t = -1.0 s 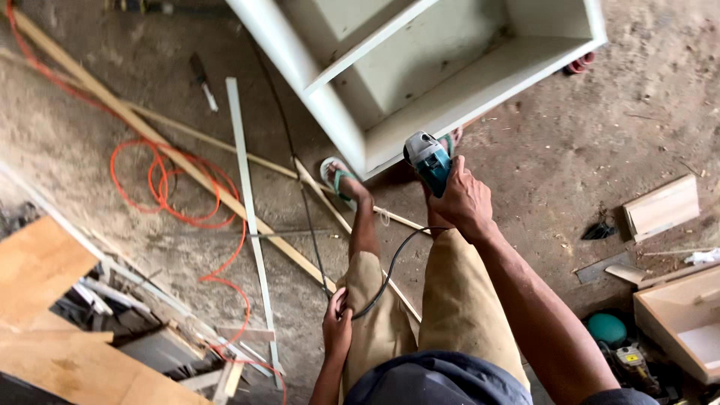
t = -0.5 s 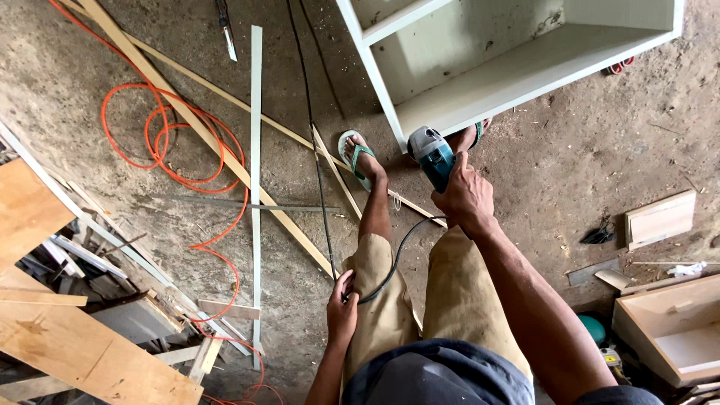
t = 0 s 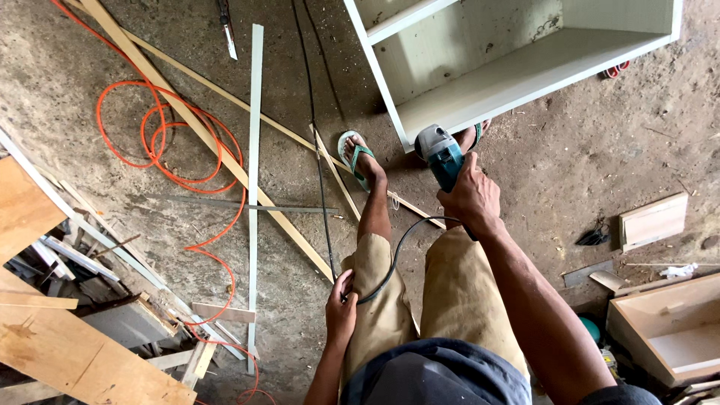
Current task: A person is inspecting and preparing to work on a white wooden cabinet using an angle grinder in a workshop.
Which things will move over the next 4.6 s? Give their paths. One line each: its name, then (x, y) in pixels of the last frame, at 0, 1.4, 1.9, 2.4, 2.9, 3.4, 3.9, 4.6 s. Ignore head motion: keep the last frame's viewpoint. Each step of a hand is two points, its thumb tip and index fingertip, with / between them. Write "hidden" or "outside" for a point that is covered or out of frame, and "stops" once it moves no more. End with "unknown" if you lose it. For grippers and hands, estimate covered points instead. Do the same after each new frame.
teal angle grinder: (444, 161) (579, 107) (653, 76) (649, 80) (494, 134) (444, 155) (438, 156) (544, 116)
black power cord: (367, 299) (396, 286) (408, 276) (408, 278) (393, 280) (376, 284) (379, 283) (394, 278)
left hand: (354, 298)/(351, 270) (381, 287)/(376, 264) (391, 282)/(385, 260) (391, 281)/(384, 259) (377, 280)/(371, 255) (362, 284)/(359, 257) (362, 285)/(359, 258) (377, 280)/(372, 256)
right hand: (444, 192)/(462, 167) (572, 141)/(601, 114) (640, 115)/(674, 87) (637, 119)/(669, 89) (491, 161)/(518, 138) (448, 185)/(465, 158) (438, 185)/(458, 156) (541, 146)/(570, 116)

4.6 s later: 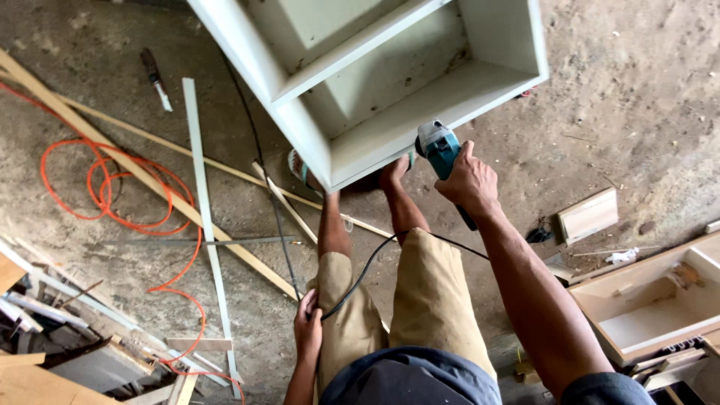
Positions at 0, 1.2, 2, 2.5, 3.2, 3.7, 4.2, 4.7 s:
teal angle grinder: (443, 155) (485, 148) (359, 198) (356, 199) (355, 202) (393, 183) (468, 147) (519, 114)
black power cord: (336, 307) (351, 307) (326, 324) (325, 325) (326, 325) (330, 321) (343, 311) (347, 304)
left hand: (320, 311)/(314, 288) (332, 311)/(326, 290) (311, 327)/(306, 301) (310, 328)/(305, 302) (310, 328)/(305, 302) (314, 325)/(309, 299) (327, 317)/(322, 294) (328, 310)/(322, 288)
right hand: (442, 182)/(465, 153) (478, 176)/(502, 152) (363, 225)/(378, 198) (361, 226)/(373, 202) (360, 229)/(372, 204) (394, 211)/(411, 187) (466, 177)/(485, 154) (513, 147)/(543, 116)

